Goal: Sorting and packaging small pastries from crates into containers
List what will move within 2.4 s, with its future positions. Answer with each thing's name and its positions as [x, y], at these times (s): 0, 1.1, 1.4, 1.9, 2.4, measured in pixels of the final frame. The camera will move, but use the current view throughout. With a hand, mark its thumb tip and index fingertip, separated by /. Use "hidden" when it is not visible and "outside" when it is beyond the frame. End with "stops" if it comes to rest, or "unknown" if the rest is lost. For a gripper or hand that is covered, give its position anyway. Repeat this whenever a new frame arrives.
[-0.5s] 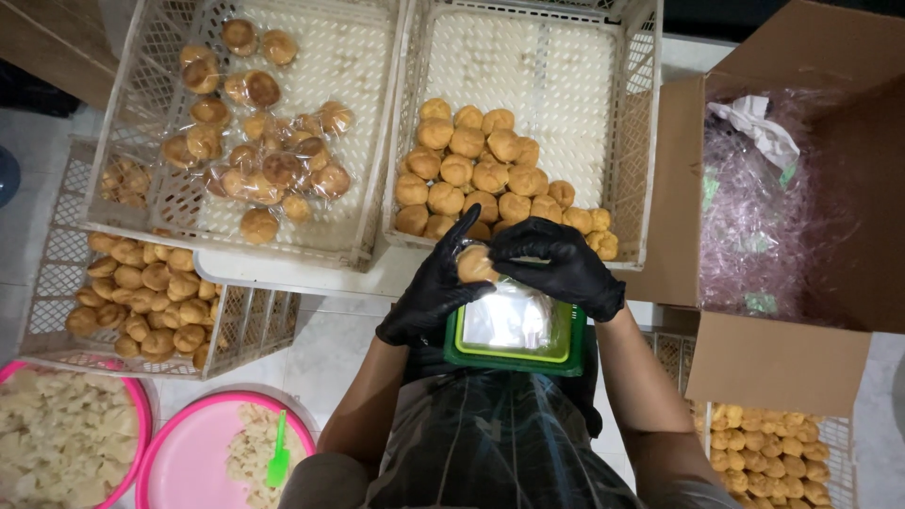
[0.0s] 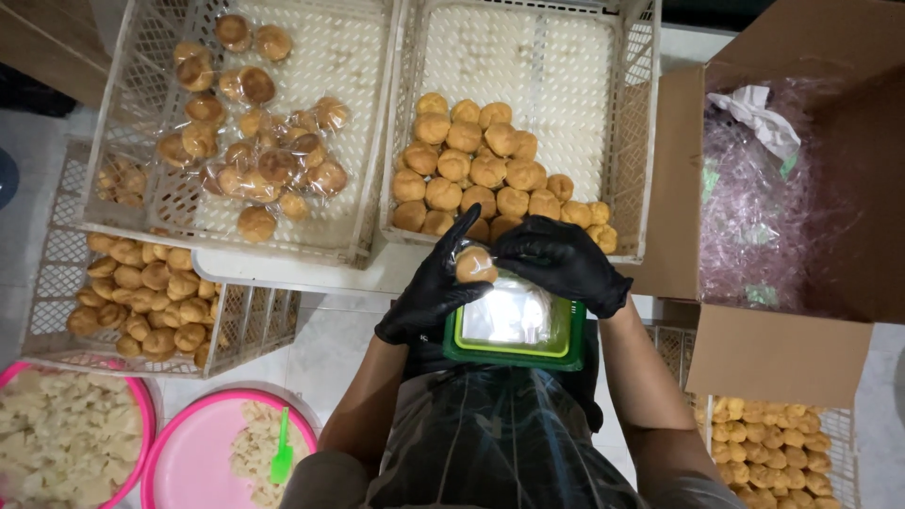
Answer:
round pastry in clear plastic wrapper: [474, 264] [480, 270] [479, 277] [459, 296] [380, 226]
left hand: [495, 291]/[474, 211] [461, 248]/[465, 233] [461, 259]/[466, 249] [461, 293]/[441, 279] [382, 238]/[357, 208]
right hand: [503, 260]/[500, 254] [523, 232]/[513, 224] [513, 264]/[505, 242] [478, 261]/[469, 228] [400, 237]/[391, 224]

